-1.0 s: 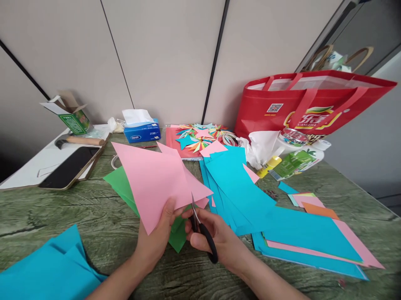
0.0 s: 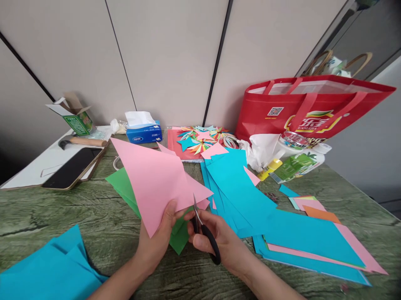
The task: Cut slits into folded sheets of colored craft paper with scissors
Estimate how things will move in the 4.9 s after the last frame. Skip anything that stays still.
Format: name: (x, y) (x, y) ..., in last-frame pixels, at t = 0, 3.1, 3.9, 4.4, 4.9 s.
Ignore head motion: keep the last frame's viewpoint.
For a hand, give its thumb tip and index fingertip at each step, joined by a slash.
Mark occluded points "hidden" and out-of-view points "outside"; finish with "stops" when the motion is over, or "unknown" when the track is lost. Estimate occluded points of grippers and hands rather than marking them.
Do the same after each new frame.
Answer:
pink paper sheet: (159, 181) (168, 182) stops
left hand: (174, 202)/(176, 195) (181, 201)/(186, 201) (179, 201)/(182, 198) (179, 200)/(182, 196) unknown
right hand: (194, 241)/(185, 224) (191, 236)/(189, 226) (189, 231)/(190, 229) (190, 231)/(191, 233) (191, 229)/(190, 232)

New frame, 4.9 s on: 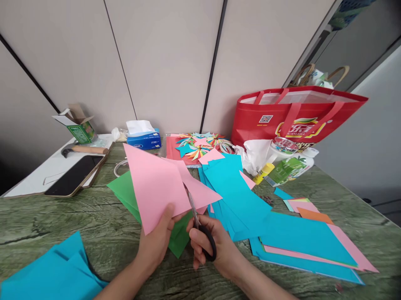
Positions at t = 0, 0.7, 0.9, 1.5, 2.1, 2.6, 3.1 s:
black-handled scissors: (197, 223) (207, 220) (206, 217) (221, 187) (231, 211) (224, 201) (241, 188)
pink paper sheet: (170, 188) (171, 190) (179, 192) (199, 181) (225, 179) (245, 188) (245, 188)
green creased paper sheet: (127, 191) (127, 191) (127, 191) (127, 191) (152, 200) (197, 209) (213, 196)
right hand: (190, 231)/(189, 235) (194, 223)/(201, 206) (192, 219)/(198, 207) (225, 195)/(220, 179) (233, 209)/(228, 196) (215, 199)/(212, 195) (231, 193)/(230, 178)

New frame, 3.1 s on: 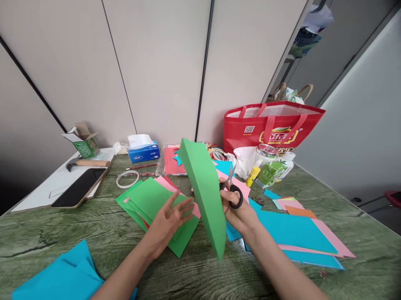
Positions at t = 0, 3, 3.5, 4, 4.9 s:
black-handled scissors: (231, 187) (204, 222) stops
green creased paper sheet: (205, 192) (175, 167) (175, 167) (176, 167) (179, 170)
left hand: (178, 207)/(181, 188) (160, 194)/(158, 200) unknown
right hand: (222, 192)/(222, 181) (197, 235)/(192, 223) (195, 234)/(194, 226) (193, 234)/(195, 229) (194, 234)/(195, 226)

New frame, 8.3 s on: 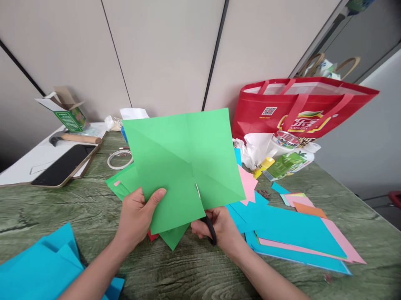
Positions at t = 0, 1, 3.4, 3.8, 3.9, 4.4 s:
black-handled scissors: (205, 215) (208, 215) (219, 199) (240, 183) (242, 183) (226, 192)
green creased paper sheet: (187, 165) (189, 168) (151, 218) (178, 219) (192, 227) (179, 194)
right hand: (189, 225)/(194, 223) (188, 224)/(200, 216) (209, 207)/(205, 192) (227, 186)/(229, 171) (228, 184)/(231, 170) (216, 194)/(211, 179)

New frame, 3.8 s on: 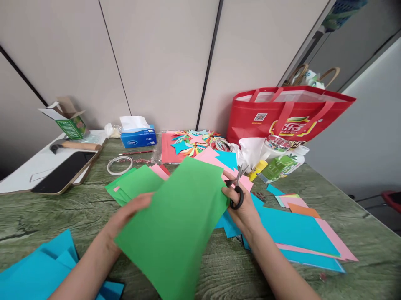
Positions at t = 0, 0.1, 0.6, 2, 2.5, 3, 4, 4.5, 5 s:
black-handled scissors: (236, 186) (237, 185) (222, 194) (206, 217) (200, 220) stops
green creased paper sheet: (177, 221) (190, 229) (178, 197) (153, 147) (167, 156) stops
left hand: (154, 196)/(163, 196) (167, 215)/(176, 206) (161, 189)/(164, 183) (153, 182)/(147, 177) (164, 189)/(160, 184) stops
right hand: (223, 188)/(225, 174) (224, 186)/(227, 173) (213, 196)/(208, 182) (195, 225)/(194, 211) (191, 235)/(185, 217) (192, 235)/(186, 217) (194, 238)/(186, 217) (192, 234)/(188, 220) (192, 232)/(189, 222)

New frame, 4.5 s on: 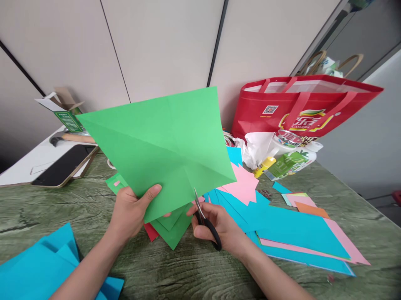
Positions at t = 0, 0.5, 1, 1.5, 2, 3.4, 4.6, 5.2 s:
green creased paper sheet: (170, 151) (170, 151) (170, 151) (178, 155) (177, 155) (175, 154) (169, 156) (173, 157)
left hand: (166, 187)/(161, 182) (165, 187)/(161, 182) (164, 187)/(161, 183) (168, 191)/(166, 188) (168, 191)/(165, 190) (164, 189)/(161, 188) (163, 186)/(159, 182) (167, 188)/(162, 183)
right hand: (194, 234)/(190, 218) (193, 232)/(190, 220) (191, 231)/(192, 222) (191, 232)/(191, 215) (193, 230)/(191, 217) (190, 230)/(196, 214) (196, 229)/(190, 194) (195, 230)/(189, 194)

